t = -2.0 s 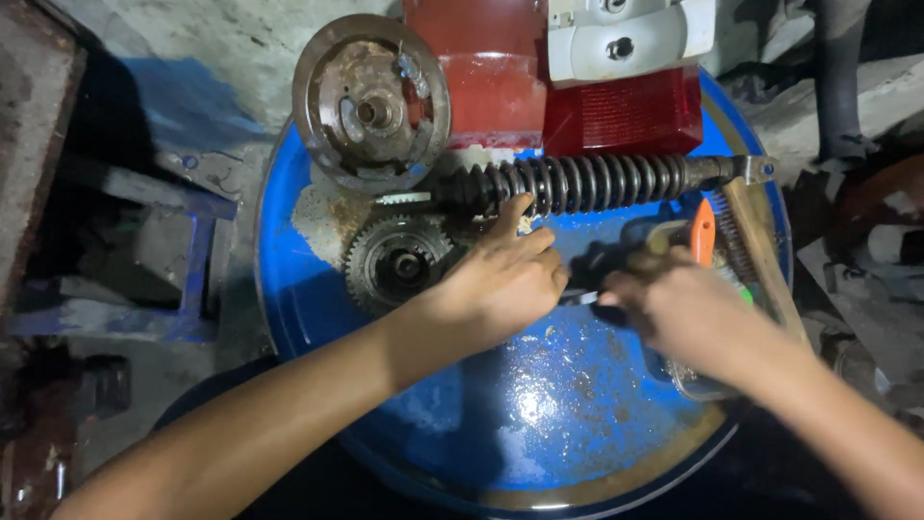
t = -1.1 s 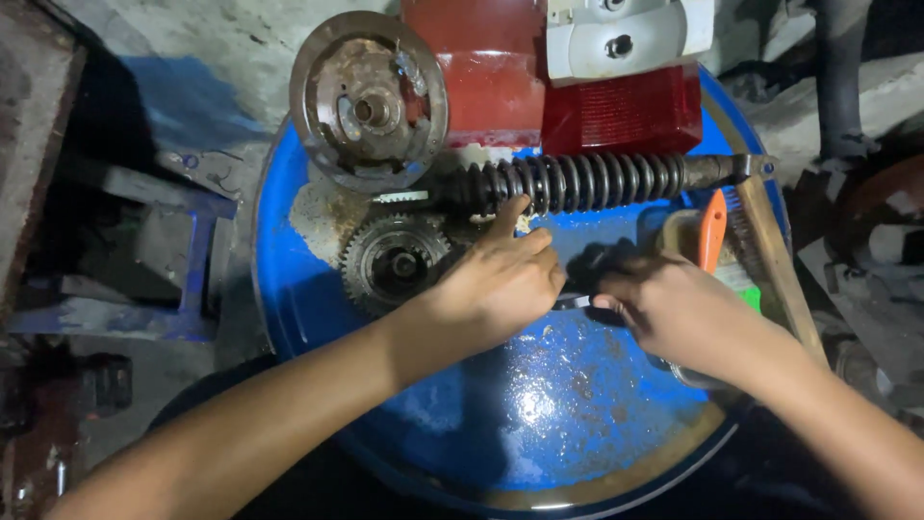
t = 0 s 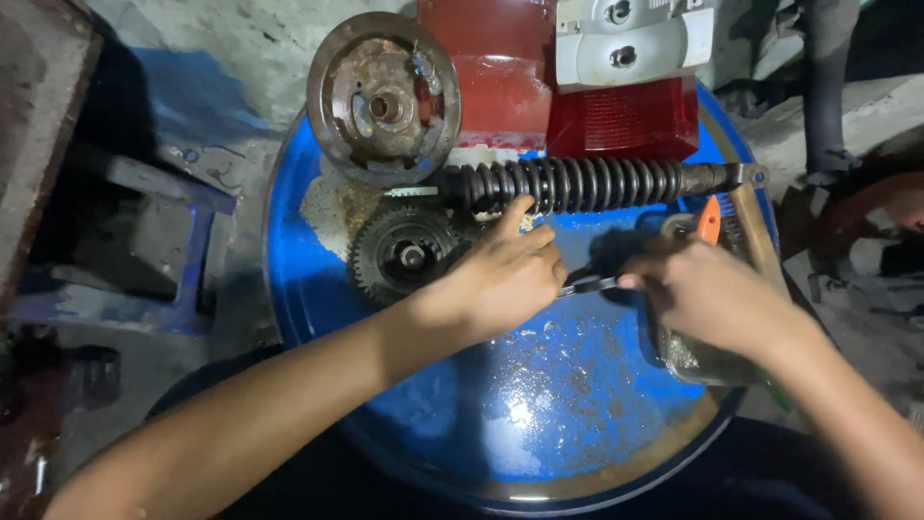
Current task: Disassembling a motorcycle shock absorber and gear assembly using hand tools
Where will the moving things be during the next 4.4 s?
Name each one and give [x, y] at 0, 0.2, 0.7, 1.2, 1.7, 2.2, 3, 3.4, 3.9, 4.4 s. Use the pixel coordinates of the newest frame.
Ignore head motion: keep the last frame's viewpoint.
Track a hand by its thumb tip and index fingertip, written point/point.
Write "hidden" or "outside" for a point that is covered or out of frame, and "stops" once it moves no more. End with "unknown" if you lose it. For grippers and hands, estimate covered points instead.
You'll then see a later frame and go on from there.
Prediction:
black and white toothbrush: [606, 283] [595, 290] [584, 286] [605, 273] [583, 286] [594, 263] [595, 260] [582, 274] [596, 261] [593, 266]
right hand: [651, 287]/[619, 289] [637, 299]/[610, 296] [606, 295]/[608, 283] [625, 274]/[625, 264] [608, 291]/[601, 286] [616, 270]/[608, 265] [610, 261]/[613, 256] [592, 276]/[594, 270] [610, 266]/[615, 262] [610, 269]/[616, 267]

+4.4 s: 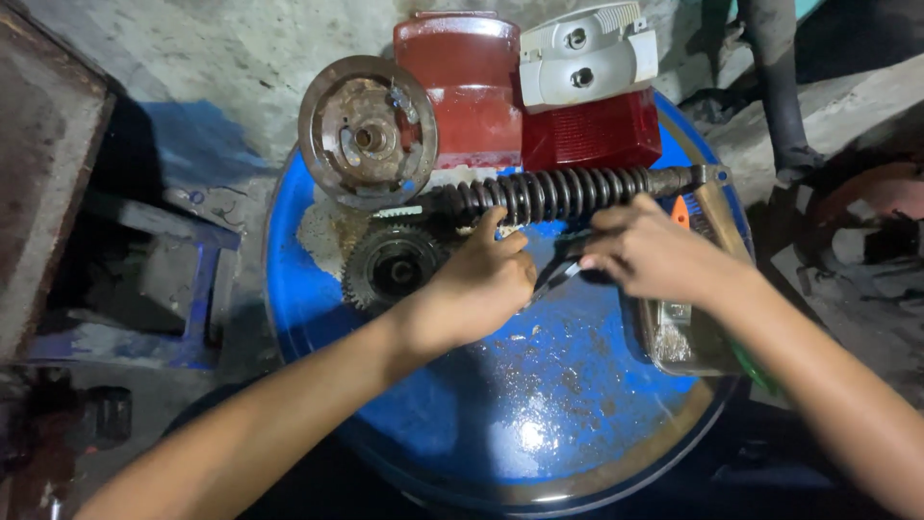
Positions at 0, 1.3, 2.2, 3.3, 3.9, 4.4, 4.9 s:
left hand: [517, 281]/[515, 289] [522, 279]/[520, 287] [537, 269]/[518, 293] [514, 280]/[521, 289] [553, 297]/[518, 294] [542, 285]/[514, 286] [535, 274]/[509, 285]

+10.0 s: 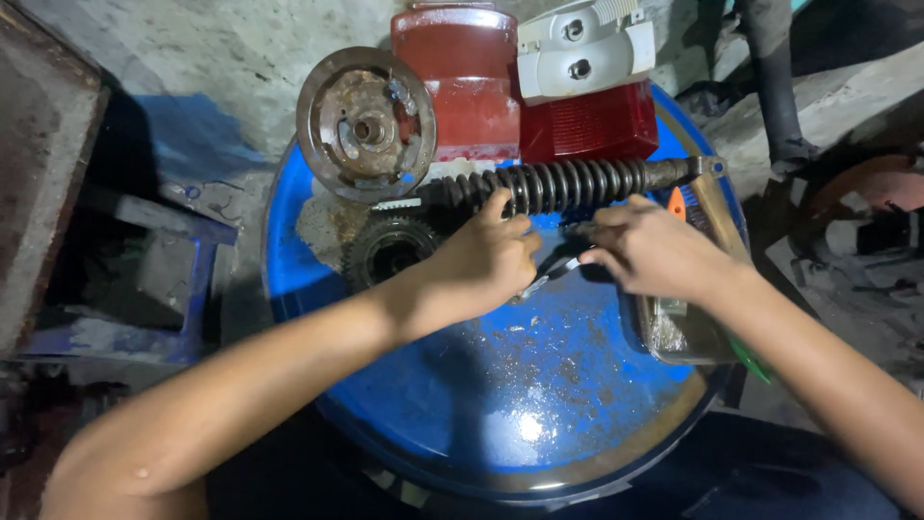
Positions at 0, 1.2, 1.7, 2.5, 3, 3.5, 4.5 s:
black and white toothbrush: [572, 264] [571, 270] [568, 272] [561, 279] [554, 283] [559, 279] [571, 265]
left hand: [528, 276]/[519, 267] [528, 280]/[524, 263] [532, 263]/[525, 267] [526, 253]/[522, 261] [526, 256]/[523, 262] [528, 257]/[525, 264] [525, 244]/[527, 237]
right hand: [582, 264]/[599, 254] [576, 273]/[580, 251] [581, 274]/[594, 254] [576, 280]/[602, 253] [571, 286]/[596, 262] [574, 280]/[598, 257] [582, 264]/[602, 233]

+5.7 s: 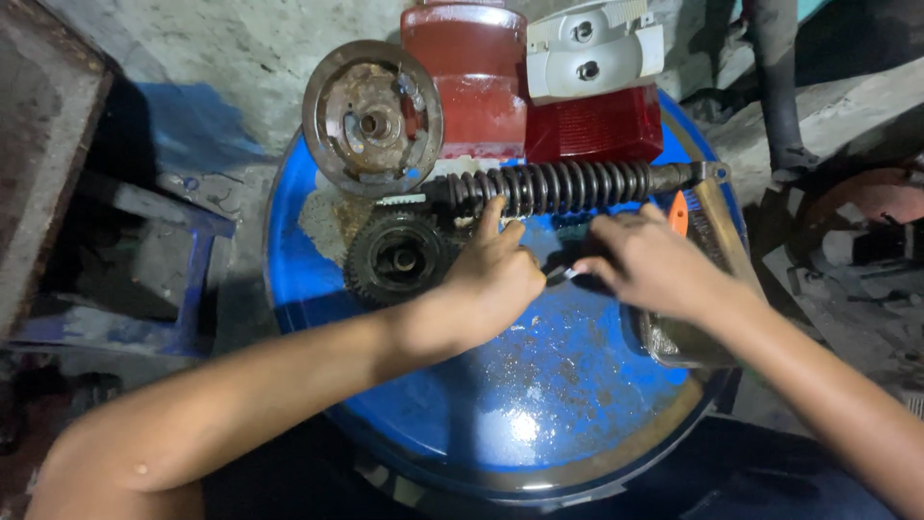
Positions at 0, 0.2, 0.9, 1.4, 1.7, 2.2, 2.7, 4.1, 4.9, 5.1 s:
black and white toothbrush: [569, 273] [571, 268] [562, 279] [564, 275] [564, 273] [564, 273] [574, 264] [569, 278] [576, 273] [589, 265]
left hand: [524, 277]/[527, 279] [523, 269]/[524, 278] [510, 274]/[523, 281] [512, 270]/[522, 276] [527, 274]/[529, 277] [516, 269]/[520, 278] [521, 272]/[520, 276] [529, 276]/[529, 283] [532, 277]/[519, 289] [529, 281]/[513, 293]
right hand: [576, 273]/[596, 251] [579, 269]/[600, 246] [572, 278]/[588, 252] [570, 273]/[587, 254] [573, 275]/[595, 252] [570, 274]/[588, 253] [581, 265]/[593, 247] [575, 280]/[592, 259] [582, 274]/[599, 256] [598, 264]/[615, 244]

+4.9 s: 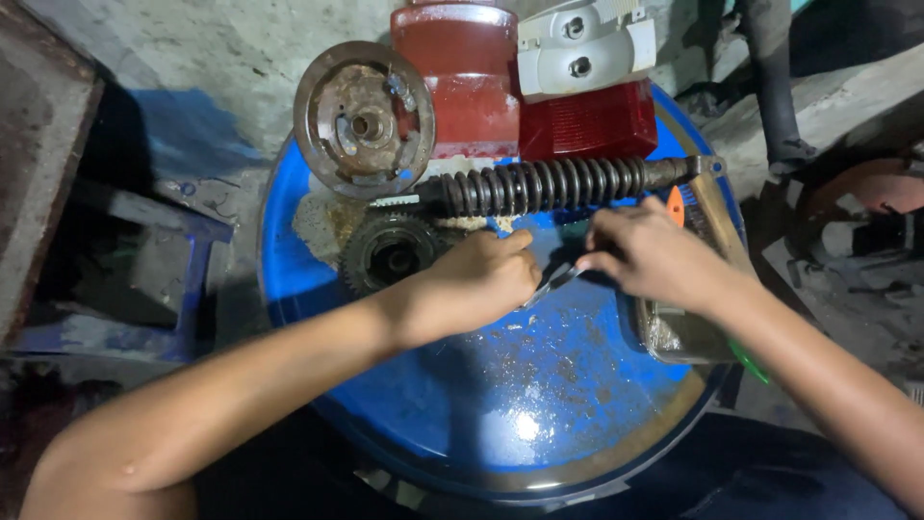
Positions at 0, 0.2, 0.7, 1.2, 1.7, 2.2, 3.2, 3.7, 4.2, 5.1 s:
left hand: [527, 276]/[514, 289] [524, 280]/[508, 292] [543, 292]/[518, 289] [538, 288]/[532, 266] [527, 291]/[525, 283] [528, 293]/[529, 282] [525, 295]/[529, 280] [529, 298]/[532, 284] [538, 280]/[530, 276] [529, 280]/[524, 286]
right hand: [578, 272]/[594, 254] [594, 262]/[610, 242] [594, 259]/[608, 241] [587, 271]/[598, 252] [563, 281]/[574, 262] [569, 280]/[581, 262] [584, 262]/[596, 234] [575, 267]/[587, 247] [577, 272]/[591, 253] [581, 268]/[596, 253]

